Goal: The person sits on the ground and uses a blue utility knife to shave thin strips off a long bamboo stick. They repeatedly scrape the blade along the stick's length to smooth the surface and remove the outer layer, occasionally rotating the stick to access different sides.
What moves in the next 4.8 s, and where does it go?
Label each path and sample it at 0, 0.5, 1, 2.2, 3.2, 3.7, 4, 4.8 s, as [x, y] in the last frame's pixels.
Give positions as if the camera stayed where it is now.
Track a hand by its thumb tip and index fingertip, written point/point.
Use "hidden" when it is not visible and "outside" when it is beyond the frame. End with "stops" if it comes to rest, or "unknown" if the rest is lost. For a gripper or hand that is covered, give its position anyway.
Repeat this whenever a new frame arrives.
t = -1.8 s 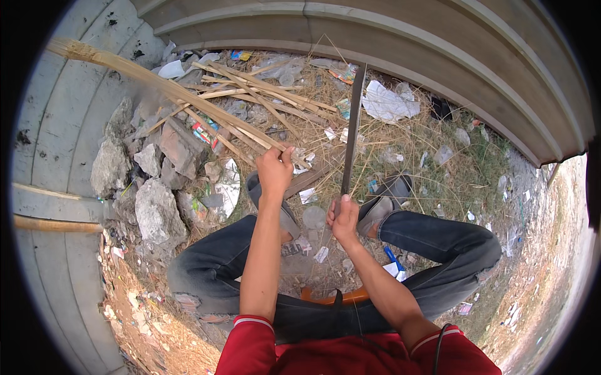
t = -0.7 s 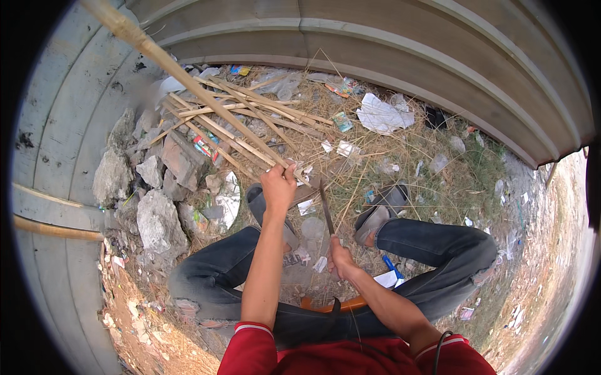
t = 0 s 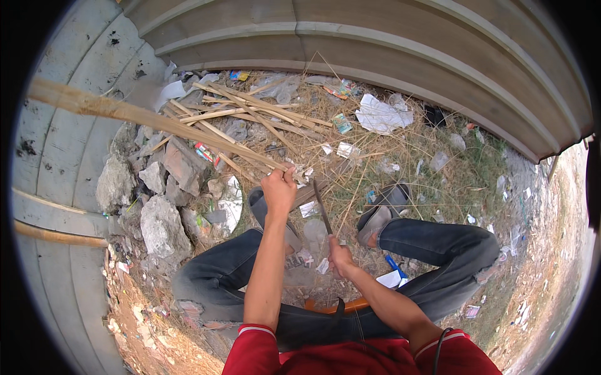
machete: [324, 214] [328, 216] [327, 211] [329, 209] [326, 186] [329, 179] [324, 212] [346, 170]
long bamboo strip: [169, 125] [166, 131] [183, 98] [215, 82] [185, 97] [188, 105] [203, 92] [235, 91]
right hand: [331, 233]/[330, 251] [336, 230]/[336, 248] [335, 225]/[337, 243] [337, 233]/[337, 252] [338, 209]/[336, 231] [342, 210]/[340, 233] [341, 220]/[343, 241] [346, 224]/[341, 237]

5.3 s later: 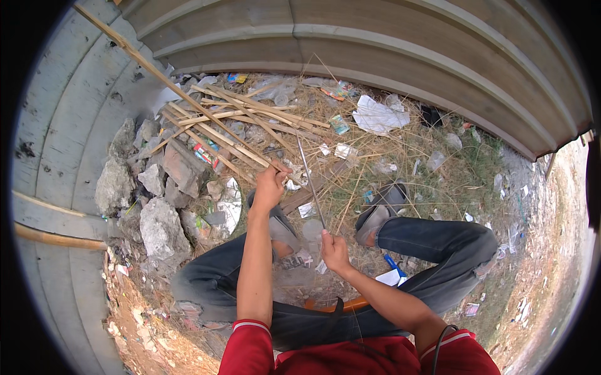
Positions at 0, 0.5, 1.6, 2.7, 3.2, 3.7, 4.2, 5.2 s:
machete: [313, 192] [387, 142] [448, 199] stops
long bamboo strip: [193, 103] [173, 118] [262, 225] [378, 183] [507, 220] hidden hidden hidden
bamboo strip with a node: [212, 152] [212, 152] [212, 152] [212, 152] [212, 152] [212, 152] [220, 152] [201, 157]
left hand: [278, 173]/[282, 171] [275, 178]/[278, 175] [230, 240]/[227, 225] [129, 234]/[128, 220] [176, 158]/[179, 152] [247, 190]/[242, 186] [254, 185]/[245, 190] [217, 194]/[222, 194]
right hand: [323, 233]/[324, 245] [382, 177]/[370, 193] [376, 155]/[364, 151] [538, 228]/[537, 221] [485, 320]/[486, 315] [473, 294]/[471, 293] [452, 226]/[455, 225] [444, 215]/[452, 206]

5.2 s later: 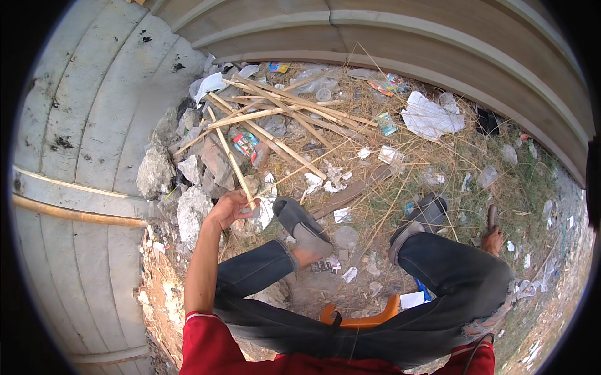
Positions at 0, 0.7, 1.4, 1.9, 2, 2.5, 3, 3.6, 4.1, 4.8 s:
machete: [492, 221] [486, 218] [489, 219] [489, 223] [486, 219] [487, 220] [484, 223] [542, 241] [454, 261] [364, 274]
bamboo strip with a node: [231, 157] [259, 161] [255, 155] [142, 163] [140, 179] [178, 181] [193, 133] [172, 171] [175, 185] [181, 206]
left hand: [245, 196]/[251, 196] [196, 202]/[191, 206] [300, 194]/[303, 192] [68, 210]/[84, 191] [50, 237]/[69, 228] [51, 220]/[84, 218] [42, 133]/[84, 126] unknown
right hand: [487, 237]/[497, 227] [484, 237]/[493, 227] [485, 242]/[494, 230] [483, 238]/[494, 227] [481, 235]/[492, 223] [482, 234]/[492, 223] [482, 230]/[487, 222] [567, 224]/[562, 222] [461, 271]/[448, 222] [365, 267]/[375, 245]

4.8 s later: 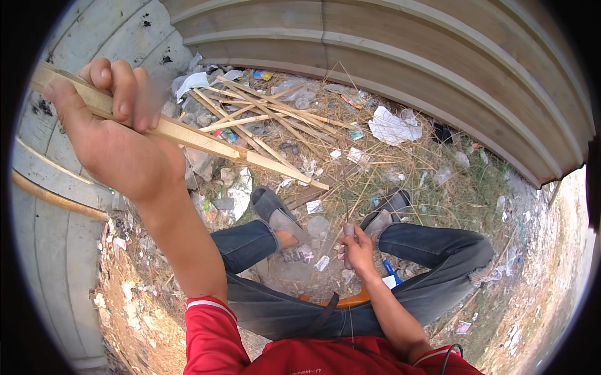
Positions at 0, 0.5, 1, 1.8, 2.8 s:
machete: [349, 234] [337, 194] [325, 193] [333, 187] [341, 163]
bamboo strip with a node: [207, 143] [210, 124] [266, 95] [275, 87] [258, 91]
left hand: [64, 86]/[105, 83] [203, 138]/[256, 129] [252, 123]/[292, 135] [302, 101]/[296, 121] [289, 113]/[278, 130]
right hand: [341, 243]/[348, 224] [339, 241]/[346, 228] [338, 234]/[341, 226] [352, 216]/[354, 222] [350, 213]/[356, 223]

